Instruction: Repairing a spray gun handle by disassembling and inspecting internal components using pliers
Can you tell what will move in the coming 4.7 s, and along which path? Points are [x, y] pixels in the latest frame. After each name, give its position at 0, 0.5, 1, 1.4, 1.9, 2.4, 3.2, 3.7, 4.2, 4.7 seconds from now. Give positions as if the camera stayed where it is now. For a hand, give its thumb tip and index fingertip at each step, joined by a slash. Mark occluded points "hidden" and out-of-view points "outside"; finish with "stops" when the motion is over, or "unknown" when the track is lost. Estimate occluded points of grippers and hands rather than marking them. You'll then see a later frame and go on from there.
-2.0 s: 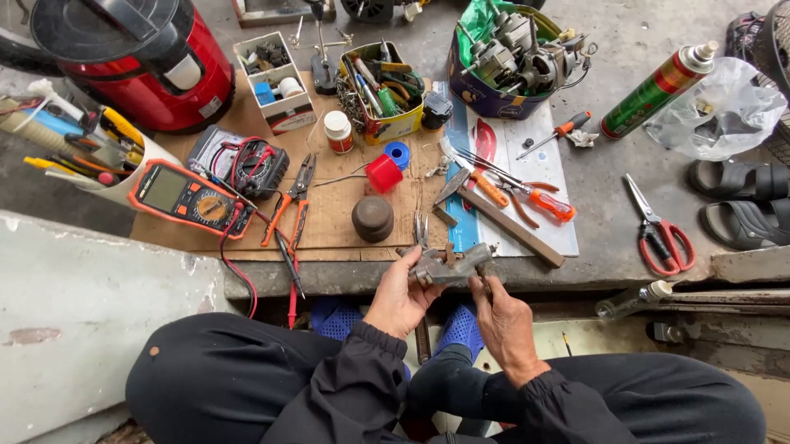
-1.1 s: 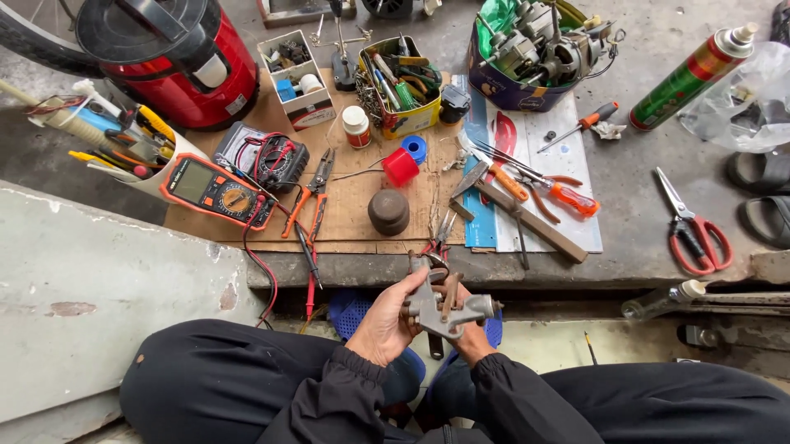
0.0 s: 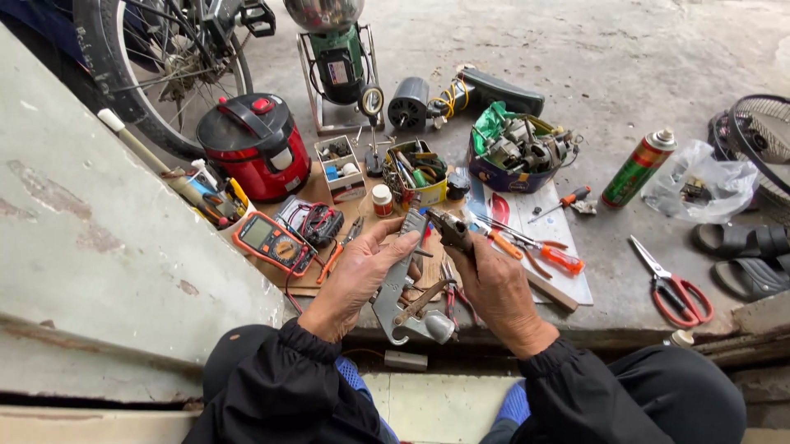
silver metal spray gun: [402, 281] [413, 234] [413, 221] [404, 216] [401, 233] [401, 236] [413, 209] [404, 220] [391, 200] [415, 206]
adjustable steel wrench: [456, 237] [462, 197] [451, 198] [449, 202] [445, 213] [446, 213] [461, 199] [450, 202] [503, 252] [493, 201]
left hand: [419, 232]/[419, 222] [429, 190]/[427, 187] [427, 179]/[423, 189] [422, 185]/[433, 191] [420, 204]/[426, 207] [414, 201]/[422, 211] [412, 197]/[416, 200] [400, 199]/[414, 212] [387, 179]/[397, 191] [415, 190]/[412, 203]
right hand: [450, 251]/[460, 248] [449, 218]/[472, 223] [451, 225]/[457, 225] [443, 227]/[464, 226] [438, 237]/[454, 229] [441, 235]/[459, 237] [457, 221]/[464, 201] [451, 227]/[453, 203] [457, 248]/[451, 230] [456, 194]/[449, 199]

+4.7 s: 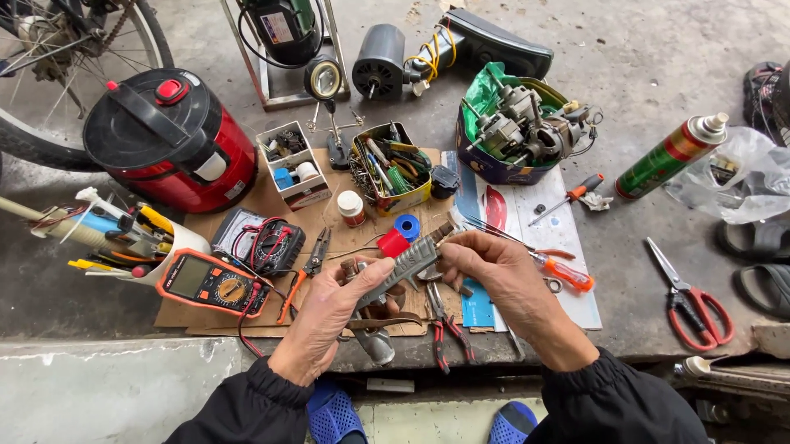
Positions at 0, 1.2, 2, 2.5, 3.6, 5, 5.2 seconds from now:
silver metal spray gun: [389, 279] [391, 282] [390, 284] [388, 287] [391, 289] [377, 300] [377, 300]
left hand: [387, 261]/[385, 268] [388, 264]/[388, 264] [387, 269]/[383, 272] [392, 264]/[388, 273] [384, 269]/[385, 276] [374, 274]/[377, 281] [372, 272]/[375, 282]
right hand: [446, 250]/[436, 251] [441, 254]/[438, 267] [440, 259]/[433, 262] [442, 265]/[438, 263] [440, 266]/[437, 277] [431, 279]/[426, 287] [428, 282]/[429, 290]

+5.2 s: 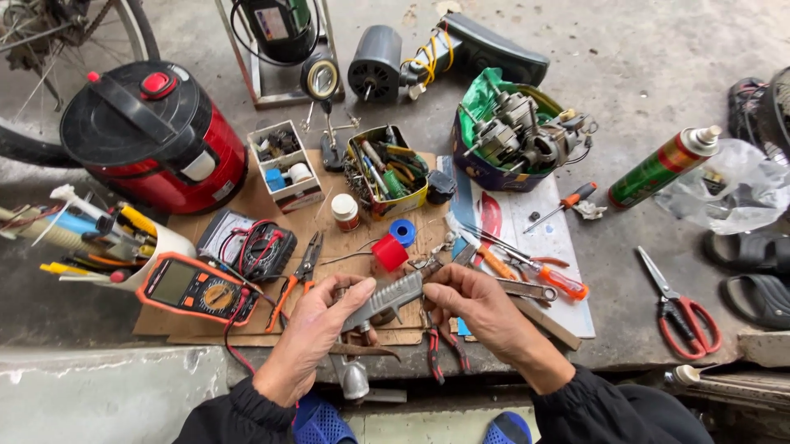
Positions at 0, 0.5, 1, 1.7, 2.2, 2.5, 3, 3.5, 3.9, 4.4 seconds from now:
silver metal spray gun: [375, 308] [386, 303] [388, 303] [383, 307] [386, 302] [379, 302] [386, 300] [376, 297] [374, 276] [368, 280]
left hand: [371, 280]/[373, 289] [379, 289]/[376, 287] [377, 291]/[374, 287] [373, 282]/[374, 277] [373, 284]/[370, 267] [367, 277]/[370, 269] [375, 284]/[370, 264] [358, 269]/[373, 278] [343, 263]/[352, 264] [334, 253]/[343, 255]
right hand: [427, 290]/[428, 298] [431, 285]/[429, 292] [432, 283]/[430, 293] [433, 289]/[431, 294] [435, 288]/[430, 291] [431, 293]/[425, 288] [434, 287]/[434, 295] [445, 273]/[442, 271] [447, 267]/[442, 263] [436, 296]/[419, 314]

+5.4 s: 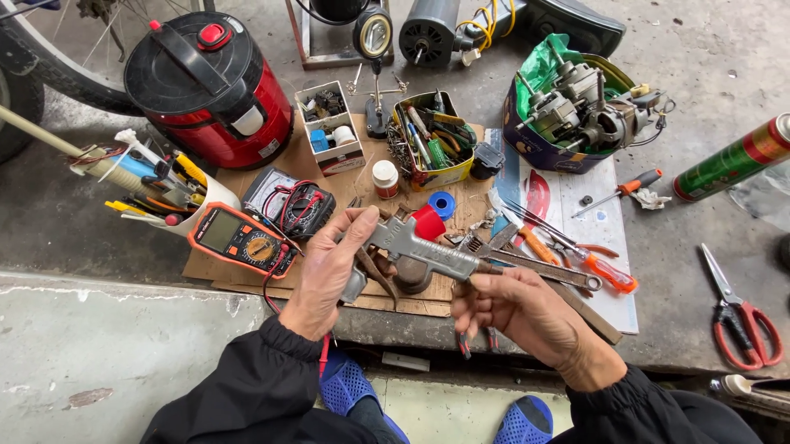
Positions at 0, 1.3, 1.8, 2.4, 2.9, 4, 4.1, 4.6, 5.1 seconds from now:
silver metal spray gun: [407, 247] [454, 262] [439, 269] [447, 267] [449, 269] [449, 274] [454, 278] [452, 284] [447, 287]
left hand: [372, 213]/[382, 223] [435, 289]/[429, 257] [413, 265]/[437, 272] [430, 275]/[437, 261] [430, 276]/[438, 258] [430, 284]/[435, 267] [432, 286]/[437, 269] [432, 291]/[434, 276] [428, 291]/[431, 280]
right hand: [473, 281]/[453, 294] [508, 240]/[498, 243] [498, 246]/[488, 240] [503, 243]/[499, 237] [505, 243]/[498, 235] [499, 249]/[489, 246] [498, 251]/[496, 257] [500, 265]/[493, 262] [502, 261]/[498, 265]

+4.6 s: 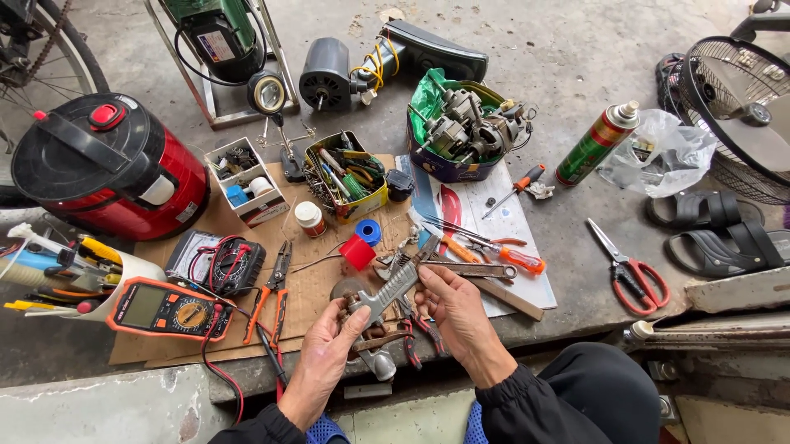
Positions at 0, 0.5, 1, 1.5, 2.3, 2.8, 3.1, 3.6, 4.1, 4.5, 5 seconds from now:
silver metal spray gun: [384, 297] [379, 301] [381, 303] [380, 303] [381, 302] [381, 303] [381, 302] [380, 302] [377, 302] [353, 299] [393, 288]
thin valve needle with brass knob: hidden hidden hidden hidden hidden hidden hidden hidden [436, 274] [444, 271] [454, 284]
left hand: [364, 308]/[368, 295] [362, 309]/[366, 298] [363, 311]/[366, 299] [362, 310]/[365, 298] [361, 309]/[360, 293] [362, 309]/[367, 296] [363, 309]/[365, 295] [364, 309]/[368, 298] [358, 308]/[361, 297] [337, 297]/[342, 299] [387, 285]/[376, 281]
right hand: [422, 270]/[417, 270] [423, 267]/[421, 271] [420, 275]/[419, 282] [427, 275]/[421, 269] [422, 271]/[421, 282] [424, 274]/[422, 269] [423, 267]/[430, 278] [423, 273]/[417, 275] [451, 261]/[451, 260] [466, 263]/[466, 261] [474, 283]/[472, 290]

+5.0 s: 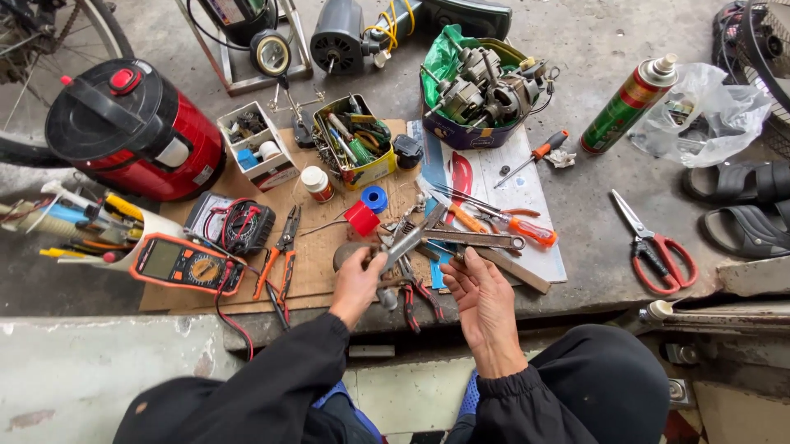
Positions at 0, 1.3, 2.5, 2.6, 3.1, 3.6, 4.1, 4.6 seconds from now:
thin valve needle with brass knob: [449, 253] [392, 309] [388, 321] stops
left hand: [386, 253]/[379, 248] [397, 317]/[403, 311] [378, 317]/[375, 311] [380, 317]/[375, 313] [377, 315]/[371, 313] [395, 328]/[396, 318] [391, 324]/[398, 324] [390, 324]/[395, 322]
right hand: [470, 253]/[469, 260] [415, 325]/[409, 315] [405, 327]/[397, 318] [404, 328]/[396, 318] [407, 329]/[399, 321] [410, 328]/[407, 316] [404, 332]/[402, 321] [404, 330]/[401, 319]

